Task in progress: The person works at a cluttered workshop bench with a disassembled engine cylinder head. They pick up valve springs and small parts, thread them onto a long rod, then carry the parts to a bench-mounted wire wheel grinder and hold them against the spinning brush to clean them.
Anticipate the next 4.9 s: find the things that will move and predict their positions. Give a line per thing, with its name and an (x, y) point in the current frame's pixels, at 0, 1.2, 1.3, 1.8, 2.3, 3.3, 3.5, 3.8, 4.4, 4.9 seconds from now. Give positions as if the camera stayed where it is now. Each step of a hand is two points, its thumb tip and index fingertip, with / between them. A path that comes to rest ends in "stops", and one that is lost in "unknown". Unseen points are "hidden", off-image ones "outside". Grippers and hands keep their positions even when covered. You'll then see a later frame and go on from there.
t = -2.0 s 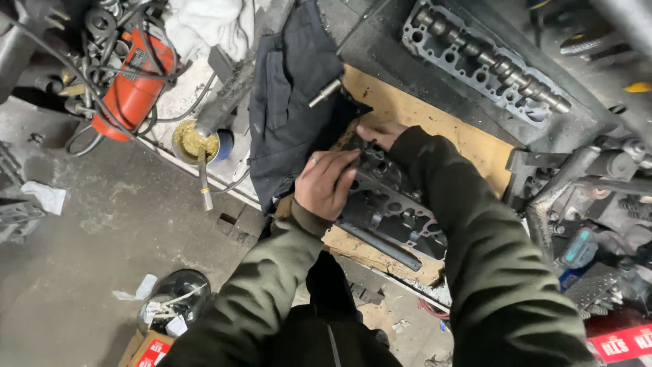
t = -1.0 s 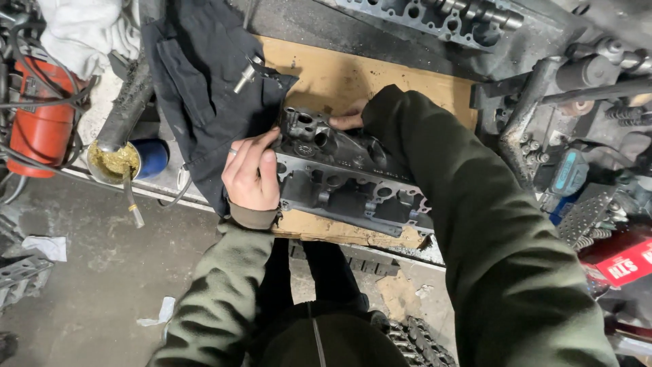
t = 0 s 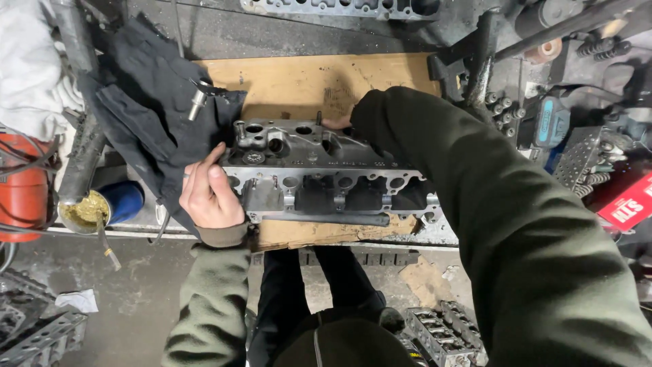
aluminium engine cylinder head: (326, 175) (326, 176) (327, 176) (348, 164) (337, 137) (334, 148) stops
steel valve spring: hidden hidden hidden hidden hidden hidden hidden (577, 230) (350, 199) (249, 162)
left hand: (214, 165)/(221, 146) (216, 162)/(222, 144) (213, 163)/(220, 146) (213, 148)/(217, 138) (222, 95)/(223, 101) (575, 244)/(592, 228) (557, 222)/(565, 214) (580, 242)/(582, 233) (348, 212)/(342, 192) (246, 163)/(247, 143)
right hand: (329, 125)/(366, 134) (368, 108)/(376, 99) (366, 104)/(374, 92) (463, 199)/(451, 184) (391, 329)/(391, 308) (529, 235)/(550, 216) (544, 242)/(559, 223) (578, 248)/(587, 242) (436, 176)/(439, 151) (398, 158)/(395, 131)

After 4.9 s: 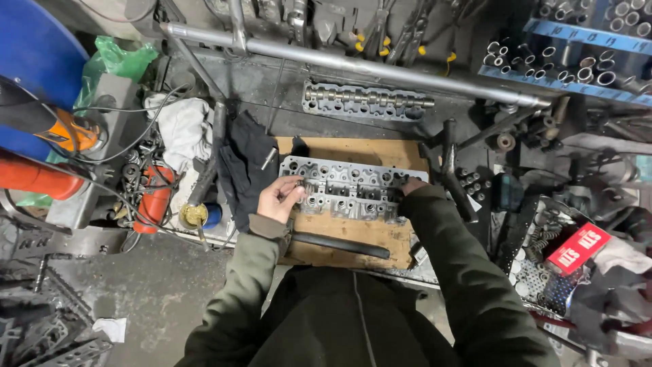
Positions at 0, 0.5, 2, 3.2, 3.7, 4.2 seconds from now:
aluminium engine cylinder head: (351, 190) (352, 191) (411, 201) (411, 201) (411, 201) hidden
steel valve spring: (302, 190) (293, 185) (457, 261) (429, 280) (635, 344) outside
small red STH box: (578, 249) (578, 249) (606, 254) (514, 263) (578, 306) hidden
left hand: (300, 189)/(302, 179) (289, 178)/(297, 171) (463, 273)/(459, 277) (441, 284)/(436, 291) outside/(641, 360) outside
right hand: (402, 210)/(400, 192) (414, 189)/(412, 179) (563, 249)/(622, 252) (454, 283)/(476, 264) outside outside

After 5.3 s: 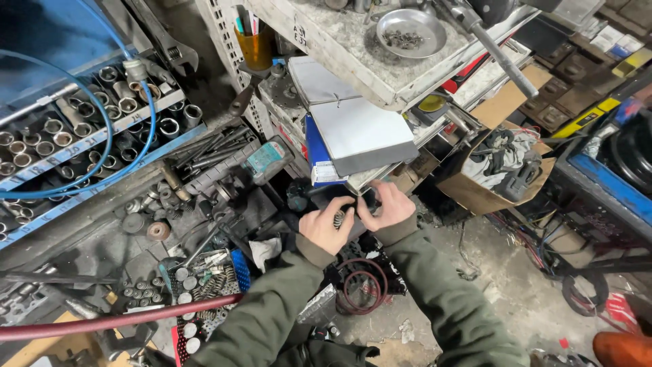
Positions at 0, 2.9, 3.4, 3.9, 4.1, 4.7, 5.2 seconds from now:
steel valve spring: (338, 218) hidden hidden outside outside (195, 347) (240, 295)
right hand: (362, 203)/(371, 187) outside unknown

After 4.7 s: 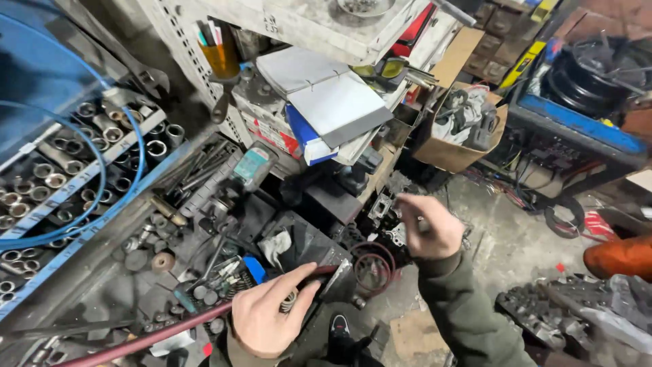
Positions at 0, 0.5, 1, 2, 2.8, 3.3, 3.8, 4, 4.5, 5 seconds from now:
steel valve spring: (288, 300) (301, 261) (307, 259) (293, 223) (289, 221) (288, 228) (295, 188) (297, 183) (276, 201) (275, 205)
long thin metal rod: hidden hidden hidden (334, 183) (328, 184) (328, 187) (330, 171) (332, 169) (325, 178) (325, 180)
left hand: (313, 286)/(308, 266) (319, 249)/(316, 242) (324, 246)/(321, 239) (312, 206)/(305, 197) (304, 208)/(298, 209) (301, 212)/(296, 216) (307, 179)/(296, 181) (310, 176)/(297, 178) (293, 193)/(286, 199) (292, 196)/(289, 204)
right hand: (407, 205)/(402, 195) (382, 127)/(380, 128) (372, 125)/(373, 127) (333, 188)/(330, 176) (349, 187)/(348, 174) (363, 158)/(365, 144) (357, 165)/(357, 152) (358, 163)/(359, 151) (360, 158)/(362, 145) (371, 154)/(367, 150)

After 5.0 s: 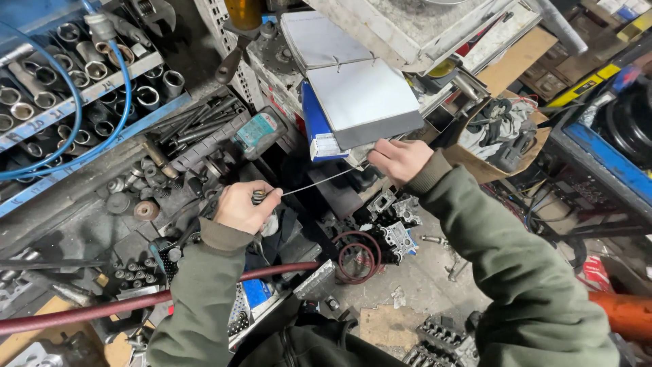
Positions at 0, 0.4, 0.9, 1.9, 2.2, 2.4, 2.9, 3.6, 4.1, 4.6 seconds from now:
steel valve spring: (259, 197) (274, 196) (283, 190) (282, 179) (300, 187) (298, 198) (296, 206) (298, 188) (306, 195) (314, 194)
long thin metal rod: (322, 181) (330, 176) (337, 173) (334, 166) (337, 169) (340, 176) (339, 178) (340, 172) (343, 175) (350, 172)
left hand: (280, 192)/(275, 198) (293, 189)/(292, 197) (301, 181)/(302, 187) (305, 173)/(291, 172) (314, 185)/(305, 181) (314, 194)/(307, 190) (315, 199)/(312, 193) (317, 186)/(313, 182) (324, 190)/(322, 186) (330, 187)/(325, 186)

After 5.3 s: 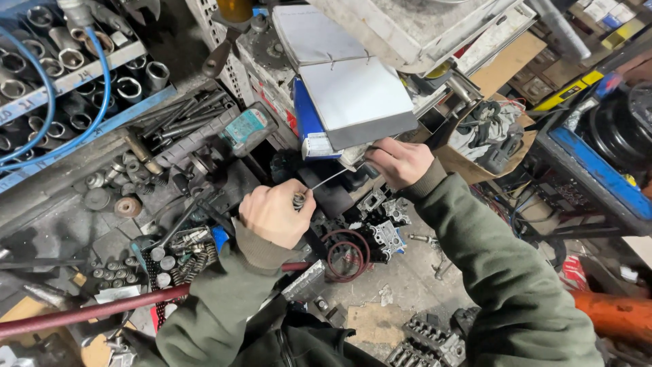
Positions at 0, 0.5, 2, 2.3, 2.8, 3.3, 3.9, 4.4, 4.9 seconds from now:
steel valve spring: (298, 201) (305, 189) (302, 193) (306, 196) (310, 199) (314, 203) (319, 182) (335, 188) (325, 176)
long thin metal rod: (334, 176) (336, 173) (337, 173) (338, 173) (340, 174) (342, 175) (353, 165) (360, 166) (358, 164)
left hand: (312, 194)/(304, 194) (318, 184)/(312, 184) (320, 185)/(318, 178) (318, 187)/(307, 183) (315, 187)/(308, 182) (321, 196)/(320, 188) (332, 179)/(335, 175) (345, 178)/(342, 175) (340, 173)/(340, 170)
right hand: (372, 162)/(369, 156) (374, 162)/(370, 155) (369, 165)/(368, 159) (360, 165)/(358, 163) (360, 175)/(361, 166) (378, 162)/(378, 149) (371, 165)/(372, 152) stops

